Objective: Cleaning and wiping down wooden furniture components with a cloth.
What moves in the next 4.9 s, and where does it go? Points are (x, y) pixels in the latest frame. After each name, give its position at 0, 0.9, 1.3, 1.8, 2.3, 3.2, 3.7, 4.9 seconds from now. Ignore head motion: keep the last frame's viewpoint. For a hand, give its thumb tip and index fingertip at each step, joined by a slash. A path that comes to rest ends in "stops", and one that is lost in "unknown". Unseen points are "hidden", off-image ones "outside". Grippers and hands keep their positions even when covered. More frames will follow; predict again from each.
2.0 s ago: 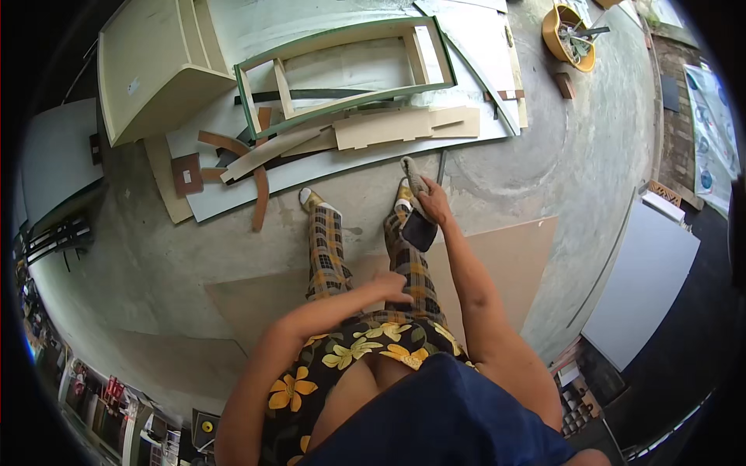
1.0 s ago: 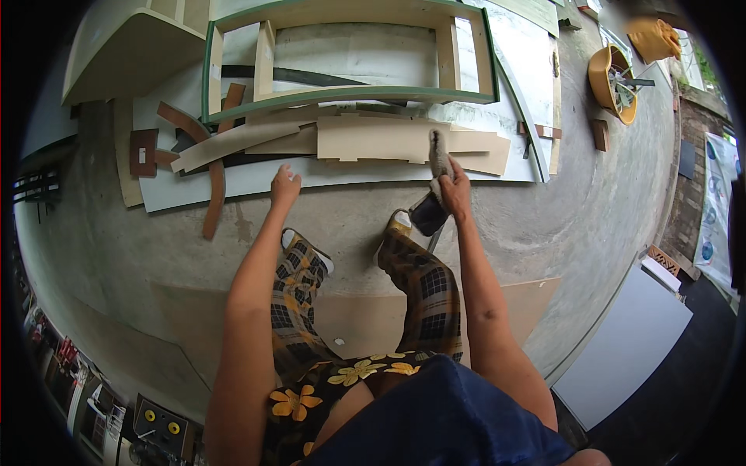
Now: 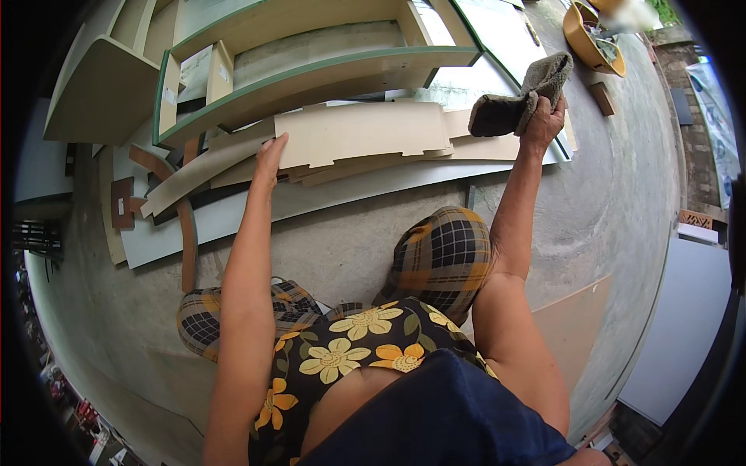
gray fleece cloth with dark backing: (522, 100) (462, 115) (347, 121) (333, 132) (343, 145) (318, 129) (493, 159) (387, 133)
notched beige panel with green edge: (361, 132) (396, 132) (404, 127) (404, 131) (394, 126) (391, 131) (398, 129) (387, 156)
left hand: (284, 133)/(288, 139) (329, 131)/(341, 135) (315, 128)/(329, 132) (295, 124)/(321, 118) (286, 124)/(329, 123) (278, 126)/(328, 112) (347, 126)/(348, 121) (350, 133)/(362, 126)
right hand: (542, 95)/(551, 83) (464, 122)/(460, 101) (390, 147)/(369, 128) (369, 166)/(340, 147) (384, 179)/(353, 162) (355, 159)/(325, 140) (501, 155)/(503, 134) (419, 153)/(393, 126)

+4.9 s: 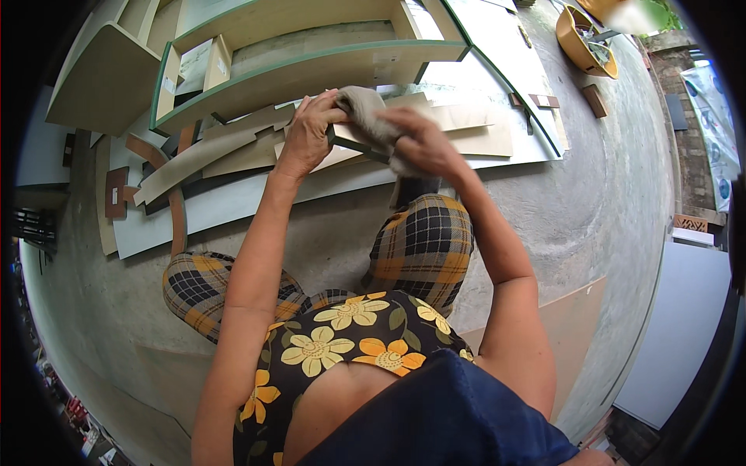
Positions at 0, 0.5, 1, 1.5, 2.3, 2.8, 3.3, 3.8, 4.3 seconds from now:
gray fleece cloth with dark backing: (373, 122) (464, 168) (404, 129) (457, 157) (457, 144) (443, 187) (480, 188) (477, 114) (469, 107)
notched beige panel with green edge: (371, 140) (385, 137) (368, 124) (462, 94) (422, 106) (470, 147) (511, 138) (502, 80) (478, 66)
left hand: (338, 123)/(350, 116) (331, 125)/(340, 115) (337, 120)/(348, 103) (393, 136)/(373, 111) (376, 141)/(358, 129) (417, 171)/(429, 160) (386, 167)/(387, 145) (347, 167)/(347, 149) (324, 157)/(325, 140)
right hand: (405, 141)/(380, 116) (473, 165)/(467, 145) (410, 165)/(412, 129) (478, 113)/(473, 110) (468, 140)/(460, 141) (454, 163)/(440, 163) (502, 153)/(494, 151) (497, 84)/(492, 85) (477, 74)/(472, 78)

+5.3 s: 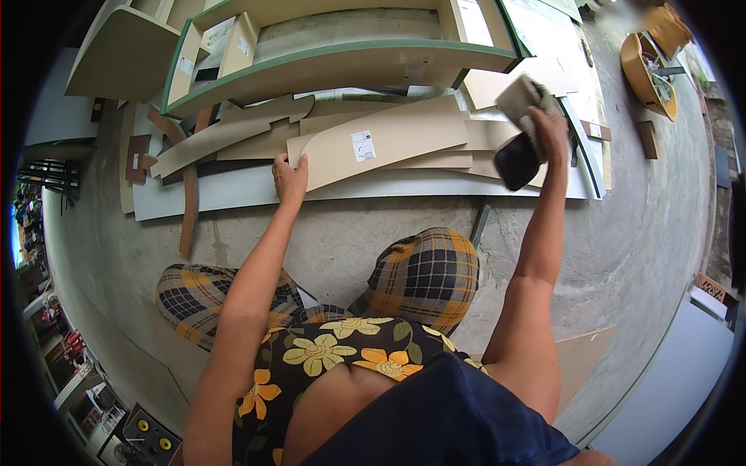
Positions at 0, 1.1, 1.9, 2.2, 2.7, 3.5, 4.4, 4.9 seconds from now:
gray fleece cloth with dark backing: (520, 128) (515, 130) (532, 185) (374, 151) (495, 209) (463, 193) (478, 109) (517, 134)
beige panel with rounded corner: (382, 139) (385, 136) (413, 155) (430, 155) (425, 141) (509, 124) (517, 72) (520, 81)
long narrow beige board: (420, 150) (420, 150) (420, 150) (420, 150) (420, 150) (420, 150) (420, 150) (404, 132)
left hand: (303, 156)/(285, 154) (319, 161)/(322, 162) (329, 169)/(340, 151) (331, 174)/(345, 161) (343, 171)/(345, 154) (452, 144)/(453, 142) (306, 145)/(302, 136) (293, 151)/(284, 153)
right hand: (532, 110)/(536, 104) (525, 119)/(532, 105) (544, 173)/(545, 154) (409, 183)/(386, 163) (500, 205)/(501, 200) (493, 153)/(492, 146) (503, 82)/(505, 84) (537, 113)/(546, 111)

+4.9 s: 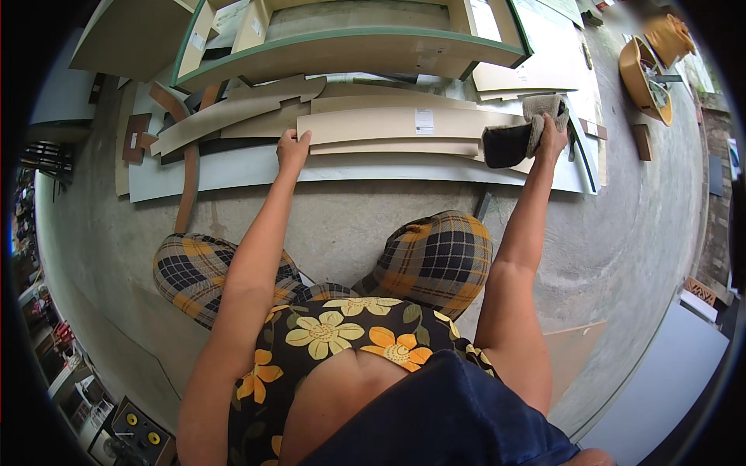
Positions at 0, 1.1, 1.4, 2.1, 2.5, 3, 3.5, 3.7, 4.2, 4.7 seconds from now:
gray fleece cloth with dark backing: (525, 132) (544, 172) (423, 124) (379, 113) (550, 162) (494, 148) (461, 188) (424, 176) (463, 173) (519, 140)
long narrow beige board: (417, 122) (429, 127) (424, 127) (441, 127) (435, 140) (436, 146) (441, 146) (443, 143) (479, 132) (534, 91)
left hand: (307, 132)/(297, 134) (308, 130)/(308, 133) (306, 123)/(307, 126) (316, 124)/(325, 113) (314, 136)/(327, 120) (310, 151)/(322, 136) (308, 148)/(321, 131) (310, 147)/(323, 131) (358, 156)/(373, 141) (363, 159)/(372, 149)
right hand: (544, 113)/(552, 112) (560, 156)/(568, 147) (442, 162)/(426, 132) (407, 144)/(384, 120) (557, 168)/(562, 150) (503, 165)/(501, 146) (471, 183)/(464, 195) (448, 153)/(432, 154) (490, 141)/(480, 148) (540, 93)/(535, 99)

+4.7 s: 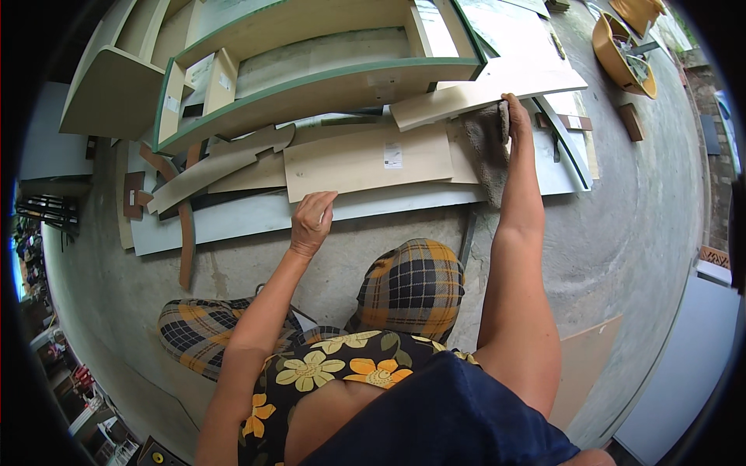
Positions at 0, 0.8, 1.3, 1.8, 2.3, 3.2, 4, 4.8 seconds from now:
gray fleece cloth with dark backing: (490, 146) (505, 144) (514, 133) (513, 139) (539, 132) (352, 156) (332, 179) (359, 167)
long narrow beige board: (495, 92) (508, 92) (517, 91) stops
left hand: (328, 204)/(333, 193) (303, 201)/(305, 191) (304, 203)/(305, 195) (304, 195)/(305, 187) (280, 187)/(279, 178) (319, 156)/(326, 138) (302, 146)/(308, 133) (345, 169)/(357, 166)
right hand: (502, 93)/(498, 99) (520, 94)/(518, 98) (529, 90)/(525, 94) (522, 93)/(533, 101) (567, 115)/(563, 118) (387, 156)/(377, 149) (340, 198)/(341, 179) (364, 180)/(366, 159)

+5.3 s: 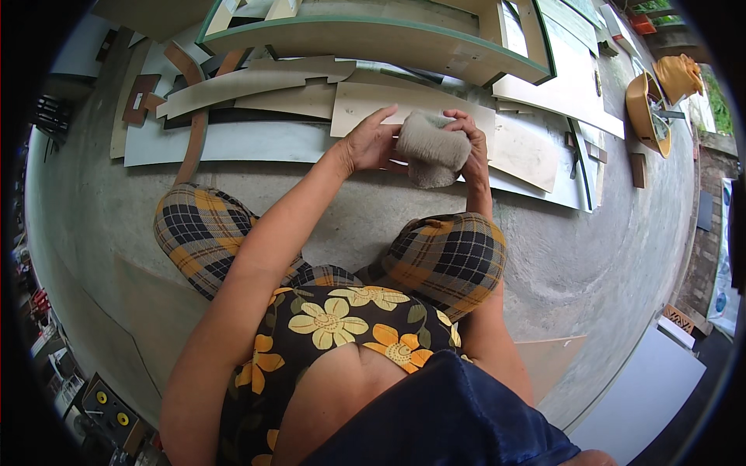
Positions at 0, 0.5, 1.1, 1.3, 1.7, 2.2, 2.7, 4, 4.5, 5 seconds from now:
gray fleece cloth with dark backing: (432, 148) (407, 124) (409, 129) (431, 125) (492, 142) (496, 150) (518, 133) (480, 111) (466, 104) (533, 172)
wide rectangular beige panel: (408, 110) (408, 110) (408, 110) (408, 110) (418, 119) (430, 125) (461, 131) (467, 138) stops
left hand: (397, 106)/(424, 134) (404, 121)/(400, 107) (409, 130)/(390, 113) (400, 109)/(391, 108) (338, 117)/(327, 122) (348, 126)/(347, 135) (413, 133)/(412, 124) (414, 139)/(412, 130) stops
right hand: (439, 135)/(439, 124) (435, 134)/(418, 119) (406, 150)/(411, 128) (438, 139)/(436, 129) (492, 150)/(491, 149) (499, 158)/(500, 157) (513, 148)/(551, 131) (481, 132)/(490, 109) (470, 127)/(477, 103) (532, 187)/(545, 174)

